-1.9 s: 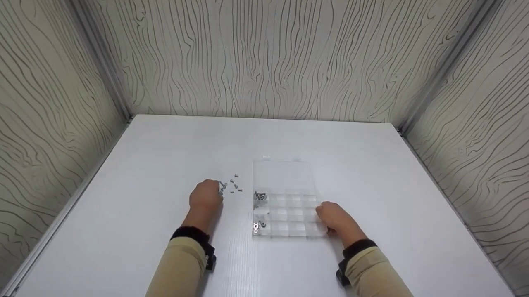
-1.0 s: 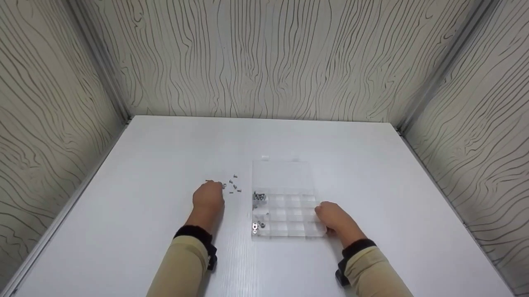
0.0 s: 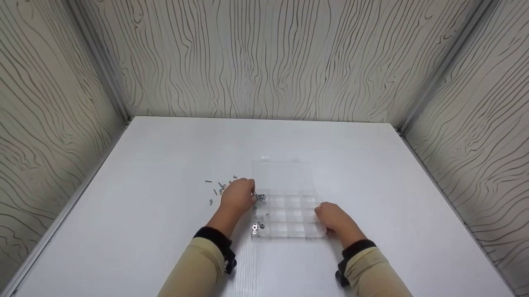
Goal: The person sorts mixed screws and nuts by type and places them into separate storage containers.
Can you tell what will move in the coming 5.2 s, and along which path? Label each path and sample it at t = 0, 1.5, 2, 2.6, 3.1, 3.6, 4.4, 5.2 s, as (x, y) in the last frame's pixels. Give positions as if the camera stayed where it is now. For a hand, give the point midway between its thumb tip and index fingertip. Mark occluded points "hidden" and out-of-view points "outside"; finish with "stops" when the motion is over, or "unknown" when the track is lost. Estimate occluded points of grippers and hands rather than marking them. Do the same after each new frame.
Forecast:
long silver screw: (208, 181) hidden hidden hidden (254, 193) hidden hidden hidden
left hand: (259, 204) (219, 197) (219, 200) (225, 198) (259, 201) (259, 201) (220, 201) (218, 210)

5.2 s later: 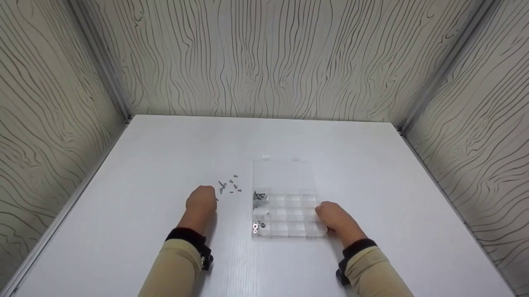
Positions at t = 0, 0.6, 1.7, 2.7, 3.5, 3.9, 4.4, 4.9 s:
left hand: (219, 209) (238, 206) (260, 216) (215, 201) (232, 199) (261, 205) (260, 207) (234, 199)

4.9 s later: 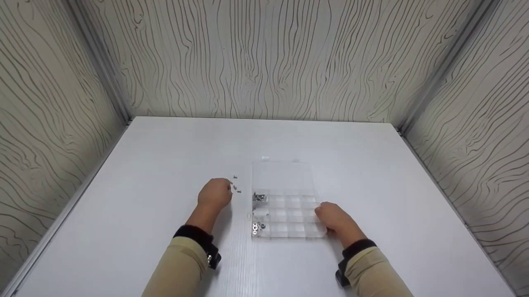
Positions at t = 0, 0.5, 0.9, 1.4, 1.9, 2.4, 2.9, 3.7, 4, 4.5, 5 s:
left hand: (234, 200) (220, 203) (220, 204) (219, 199) (222, 201) (248, 202) (260, 204) (231, 196) (235, 197) (236, 200) (245, 200)

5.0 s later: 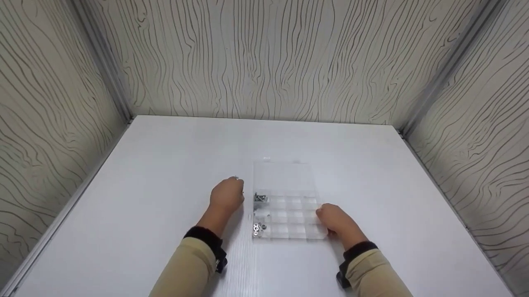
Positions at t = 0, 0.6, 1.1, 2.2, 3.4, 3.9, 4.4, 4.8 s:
left hand: (245, 201) (267, 211) (252, 201) (224, 199) (259, 202) (264, 207) (263, 206) (253, 196)

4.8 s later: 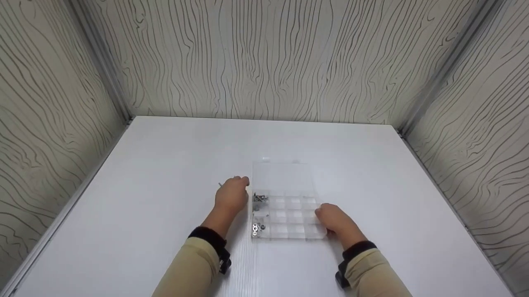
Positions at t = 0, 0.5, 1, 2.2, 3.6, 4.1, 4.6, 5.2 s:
long silver screw: (220, 184) hidden hidden hidden hidden hidden hidden (248, 196)
left hand: (252, 196) (237, 197) (239, 201) (243, 195) (237, 203) (231, 209) (234, 215) (249, 208)

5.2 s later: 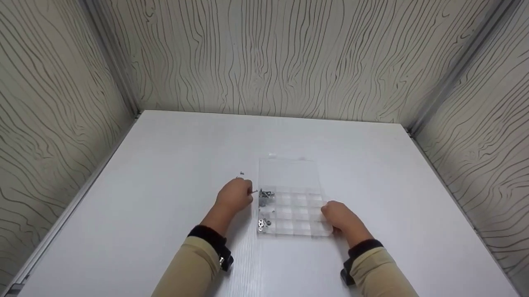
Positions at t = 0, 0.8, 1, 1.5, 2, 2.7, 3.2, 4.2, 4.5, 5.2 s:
left hand: (255, 204) (266, 202) (260, 195) (240, 192) (241, 198) (246, 199) (263, 205) (259, 201) (241, 194) (234, 191)

